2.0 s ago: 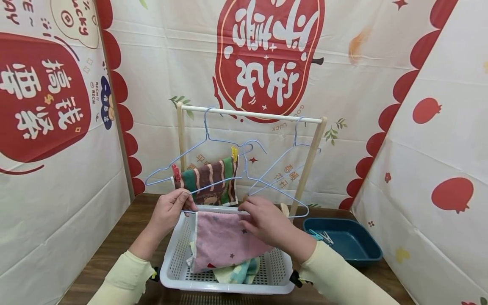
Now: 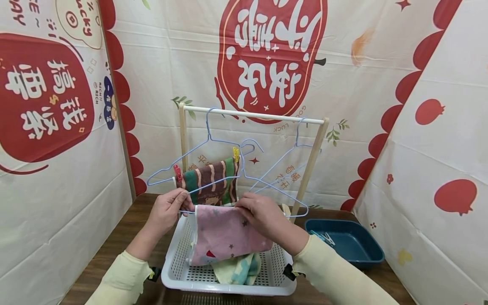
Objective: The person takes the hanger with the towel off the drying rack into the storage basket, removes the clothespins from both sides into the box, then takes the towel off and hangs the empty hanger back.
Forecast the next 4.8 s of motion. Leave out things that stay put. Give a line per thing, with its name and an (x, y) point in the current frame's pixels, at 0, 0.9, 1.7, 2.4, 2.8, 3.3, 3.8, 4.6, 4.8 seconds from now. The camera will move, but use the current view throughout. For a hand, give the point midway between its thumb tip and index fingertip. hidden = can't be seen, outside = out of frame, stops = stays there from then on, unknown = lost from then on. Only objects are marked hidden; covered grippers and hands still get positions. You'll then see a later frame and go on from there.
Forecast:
pink towel: (230, 233) (230, 231) (234, 225) (239, 212) (244, 206) (254, 202) (256, 210) (260, 227) (260, 235)
blue wire hanger: (244, 186) (244, 186) (242, 180) (242, 176) (242, 173) (238, 177) (239, 184) stops
right hand: (244, 210) (242, 211) (246, 199) (254, 184) (258, 178) (265, 170) (276, 163) (273, 187) (269, 195)

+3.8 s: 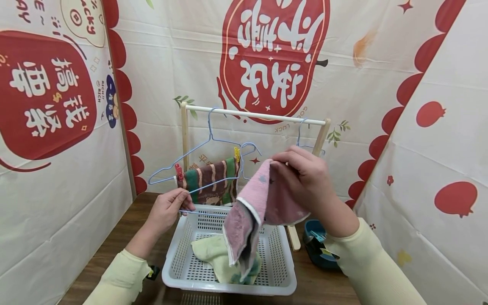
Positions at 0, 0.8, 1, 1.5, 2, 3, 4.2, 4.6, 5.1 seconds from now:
pink towel: (258, 210) (261, 227) (261, 235) (259, 223) (247, 243) (228, 260) (238, 257) stops
blue wire hanger: (240, 184) (241, 185) (242, 185) (242, 185) (243, 186) (241, 186) (237, 180) (230, 176) (208, 152)
left hand: (197, 198) (197, 197) (197, 197) (198, 197) (199, 197) (197, 197) (189, 194) (181, 192) (156, 177)
right hand: (278, 163) (275, 187) (270, 195) (273, 191) (256, 215) (243, 265) (285, 230) stops

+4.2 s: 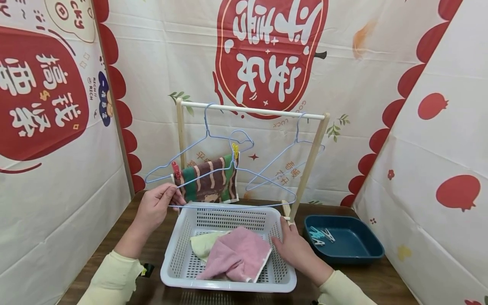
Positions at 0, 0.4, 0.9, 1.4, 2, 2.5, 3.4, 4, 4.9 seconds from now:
blue wire hanger: (234, 178) (228, 174) (205, 150) (224, 127) (254, 143) (259, 152) stops
left hand: (186, 193) (178, 191) (151, 176) (175, 158) (217, 158) (225, 171) (202, 164) (171, 163) (178, 167)

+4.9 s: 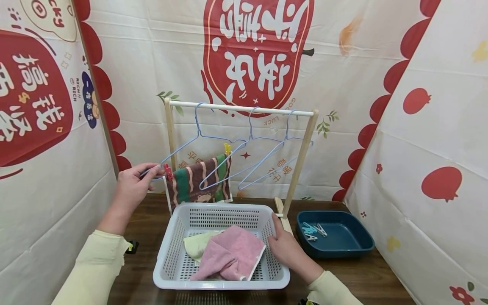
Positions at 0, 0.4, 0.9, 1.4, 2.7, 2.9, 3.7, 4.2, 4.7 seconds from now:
blue wire hanger: (199, 147) (199, 148) (199, 148) (198, 144) (166, 127) (161, 128) (175, 151) (183, 166) (208, 158)
brown and green striped towel: (200, 181) (199, 182) (196, 184) (197, 183) (188, 177) (186, 179) (188, 208) (191, 221) (210, 213)
yellow clothespin: (228, 149) (228, 151) (228, 153) (227, 148) (215, 129) (212, 130) (228, 168) (234, 198) (257, 180)
red clothespin: (168, 171) (167, 171) (165, 172) (165, 169) (133, 167) (129, 169) (129, 182) (133, 191) (163, 184)
left hand: (168, 167) (168, 168) (166, 167) (164, 165) (125, 161) (119, 162) (126, 170) (135, 177) (160, 173)

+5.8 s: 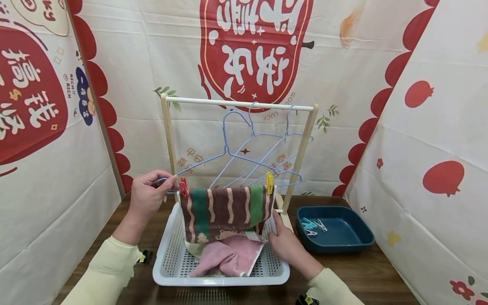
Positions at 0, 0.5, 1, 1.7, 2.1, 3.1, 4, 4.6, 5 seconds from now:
blue wire hanger: (227, 164) (231, 175) stops
yellow clothespin: (270, 183) (271, 195) (270, 197) (271, 196) (269, 195) (270, 198) (268, 198) (273, 192) (282, 189)
left hand: (182, 179) (187, 188) (187, 189) (189, 188) (187, 187) stops
right hand: (279, 219) (277, 217) (284, 215) (284, 196) (278, 196) (276, 199) (279, 198) (285, 190) (292, 186)

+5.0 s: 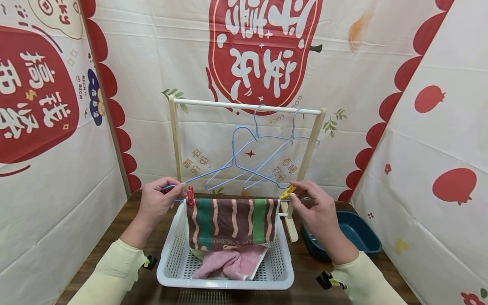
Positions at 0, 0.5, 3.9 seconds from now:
yellow clothespin: (287, 192) (314, 187) (329, 229)
right hand: (298, 189) (317, 185) unknown

